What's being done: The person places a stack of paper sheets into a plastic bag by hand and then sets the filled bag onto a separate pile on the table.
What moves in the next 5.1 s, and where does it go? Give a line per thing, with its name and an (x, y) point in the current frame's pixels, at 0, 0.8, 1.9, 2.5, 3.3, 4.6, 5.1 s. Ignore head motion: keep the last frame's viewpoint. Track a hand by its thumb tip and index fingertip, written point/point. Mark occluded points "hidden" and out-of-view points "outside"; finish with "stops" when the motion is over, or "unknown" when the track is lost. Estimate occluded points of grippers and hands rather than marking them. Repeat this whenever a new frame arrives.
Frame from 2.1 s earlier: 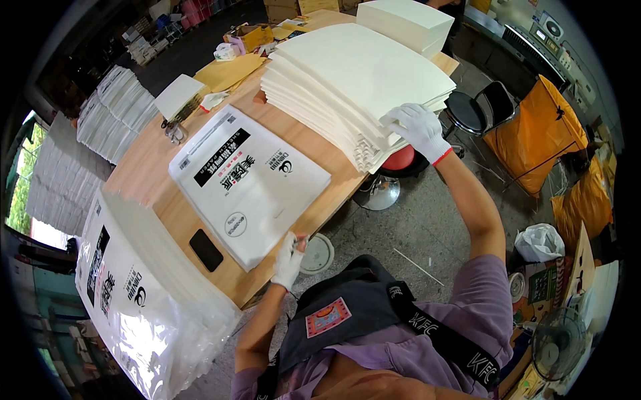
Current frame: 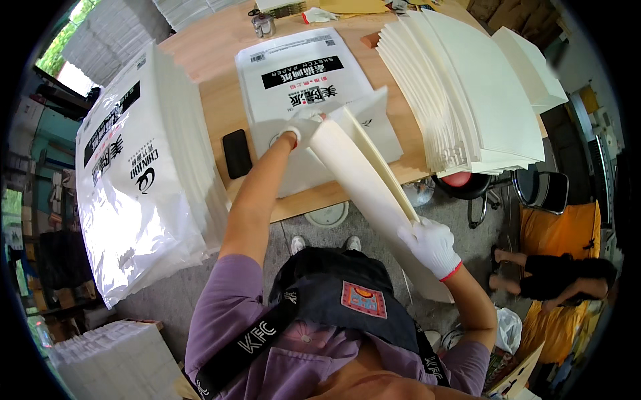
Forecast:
stack of cream paper sheets: (379, 195) (390, 198) (392, 190) (365, 168) (326, 165) (312, 159) (97, 172)
printed plastic sketch paper bag: (312, 105) (317, 100) (327, 107) (330, 87) (318, 124) (312, 157) (89, 181)
left hand: (323, 122)/(327, 122) (308, 76)/(311, 70) (354, 73)/(363, 62) (311, 175)/(315, 166) (334, 207)/(342, 201) (269, 199)/(270, 195) (59, 276)/(62, 260)
right hand: (407, 233)/(414, 232) (403, 223)/(414, 225) (405, 219)/(412, 218) (386, 148)/(388, 149) (405, 174)/(406, 156) (365, 208)/(357, 201) (167, 170)/(180, 178)

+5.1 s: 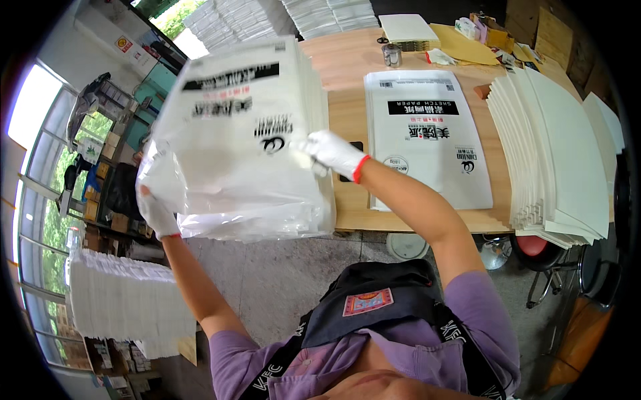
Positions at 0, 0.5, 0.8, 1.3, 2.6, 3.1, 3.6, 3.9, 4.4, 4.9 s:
printed plastic sketch paper bag: (228, 125) (250, 129) stops
stack of cream paper sheets: (566, 148) (566, 148) (566, 148) (578, 157) (531, 213) (467, 242) (466, 210) (433, 186) (419, 187) (418, 195)
printed plastic sketch paper bag: (426, 138) (426, 138) (426, 138) (426, 138) (426, 142) (425, 143) (435, 145) (428, 139) (421, 160) (418, 193)
left hand: (145, 190)/(155, 181) (261, 244)/(261, 242) (383, 243)/(384, 243) (515, 167)/(520, 177) (439, 195)/(437, 188) (430, 133)/(433, 131) (492, 208)/(501, 204) (453, 207)/(457, 204) (358, 197)/(359, 183) (352, 260)/(356, 252)
right hand: (298, 147)/(306, 159) (457, 191)/(457, 188) (556, 208)/(565, 188) (562, 198)/(567, 184) (526, 268)/(527, 262) (476, 271)/(484, 275) (467, 214)/(473, 211) (459, 224)/(459, 214) (470, 250)/(469, 222) (451, 285)/(446, 278)

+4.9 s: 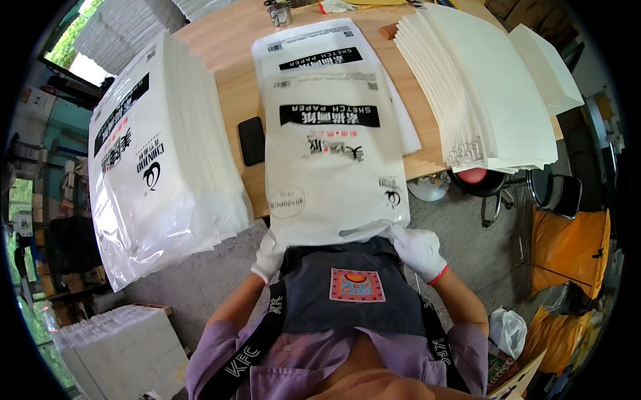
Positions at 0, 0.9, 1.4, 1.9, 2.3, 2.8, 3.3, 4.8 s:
stack of cream paper sheets: (334, 160) (197, 156) (140, 146) hidden hidden hidden hidden hidden
printed plastic sketch paper bag: (334, 158) (187, 158) (129, 154) (123, 151) stops
stack of cream paper sheets: (491, 82) (491, 82) (491, 82) (491, 82) (500, 82) (448, 141) (460, 151) (371, 155)
printed plastic sketch paper bag: (316, 52) (316, 52) (316, 52) (316, 52) (316, 52) (316, 52) (316, 52) (344, 101)
left hand: (285, 244)/(286, 233) (112, 274)/(104, 249) (105, 257)/(103, 248) (273, 230)/(276, 226) (364, 184)/(366, 181) (417, 127)/(420, 131) (454, 224)/(458, 174) (395, 165)/(401, 153)
right hand: (396, 244)/(389, 238) (309, 179)/(299, 175) (182, 152)/(198, 166) (489, 170)/(487, 161) (508, 148)/(510, 136) (477, 226)/(488, 195) (467, 191)/(475, 174) (368, 175)/(370, 161)

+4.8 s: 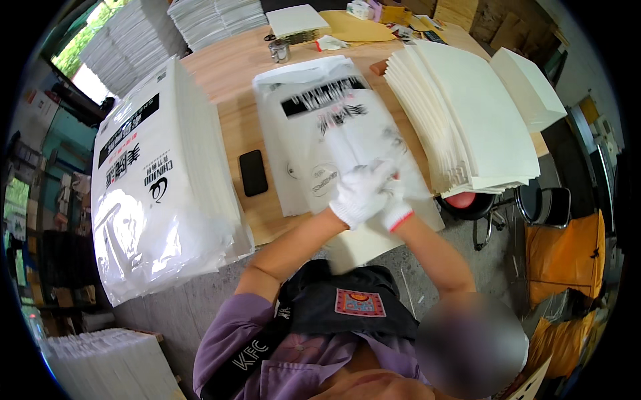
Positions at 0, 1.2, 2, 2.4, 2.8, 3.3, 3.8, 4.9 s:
stack of cream paper sheets: (363, 185) (321, 191) (138, 174) hidden hidden hidden hidden hidden
printed plastic sketch paper bag: (339, 135) (322, 193) (130, 179) (132, 173) stops
stack of cream paper sheets: (476, 108) (476, 108) (476, 108) (476, 108) (490, 114) (492, 128) (432, 185) (400, 222)
left hand: (384, 191)/(389, 179) (274, 257)/(274, 253) (98, 282)/(96, 275) (205, 295)/(212, 294) (335, 234)/(334, 230) (428, 128)/(443, 142) (388, 179)/(394, 161) (331, 116)/(334, 105)
right hand: (360, 203)/(362, 190) (389, 234)/(383, 231) (180, 175)/(195, 190) (341, 186)/(337, 185) (477, 181)/(481, 167) (474, 179)/(476, 176) (479, 201)/(475, 182) (413, 247)/(419, 247)

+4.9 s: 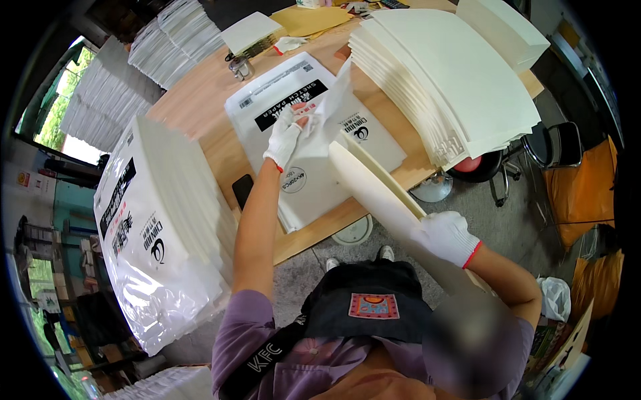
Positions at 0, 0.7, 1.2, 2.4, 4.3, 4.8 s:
stack of cream paper sheets: (401, 215) (384, 197) (410, 179) (329, 189) hidden hidden
printed plastic sketch paper bag: (311, 135) (300, 136) (301, 140) (310, 156) (131, 250) (131, 250)
left hand: (305, 121)/(306, 109) (291, 127)/(293, 117) (339, 160)/(342, 147) (339, 237)/(340, 225) (250, 316)/(245, 312) (363, 210)/(367, 202)
right hand: (422, 235)/(429, 233) (415, 222)/(424, 222) (452, 217)/(453, 210) (403, 183)/(406, 177) (350, 192)/(350, 190) (472, 129)/(467, 105)

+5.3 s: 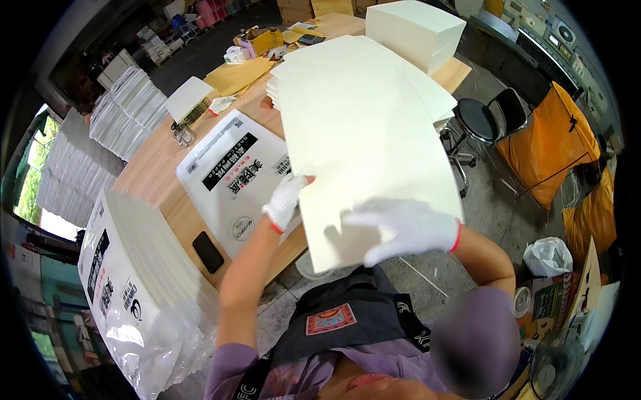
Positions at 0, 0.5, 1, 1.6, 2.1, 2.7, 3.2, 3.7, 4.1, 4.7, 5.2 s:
stack of cream paper sheets: (366, 165) (377, 168) (351, 176) (333, 223) (340, 228) (329, 223) (307, 221) (315, 218) (288, 207) (262, 227) (264, 230)
printed plastic sketch paper bag: (243, 185) (243, 185) (251, 184) (241, 181) (245, 189) (236, 182) (239, 189) (224, 180) (201, 174) (229, 208) (246, 213)
left hand: (304, 173)/(312, 177) (384, 237)/(366, 190) (289, 218)/(283, 215) (247, 179)/(248, 165) (292, 217)/(293, 208) (237, 172)/(234, 158) (237, 183)/(236, 172) (279, 239)/(279, 237) (249, 230)/(248, 222) (279, 232)/(284, 225) (262, 285)/(253, 281)
right hand: (376, 217)/(374, 187) (391, 196)/(391, 175) (385, 212)/(385, 205) (369, 244)/(377, 241) (386, 249)/(387, 242) (364, 236)/(376, 231) (343, 233)/(353, 231) (322, 203)/(335, 203) (303, 186)/(302, 191) (300, 246)/(292, 233) (332, 227)/(321, 199)

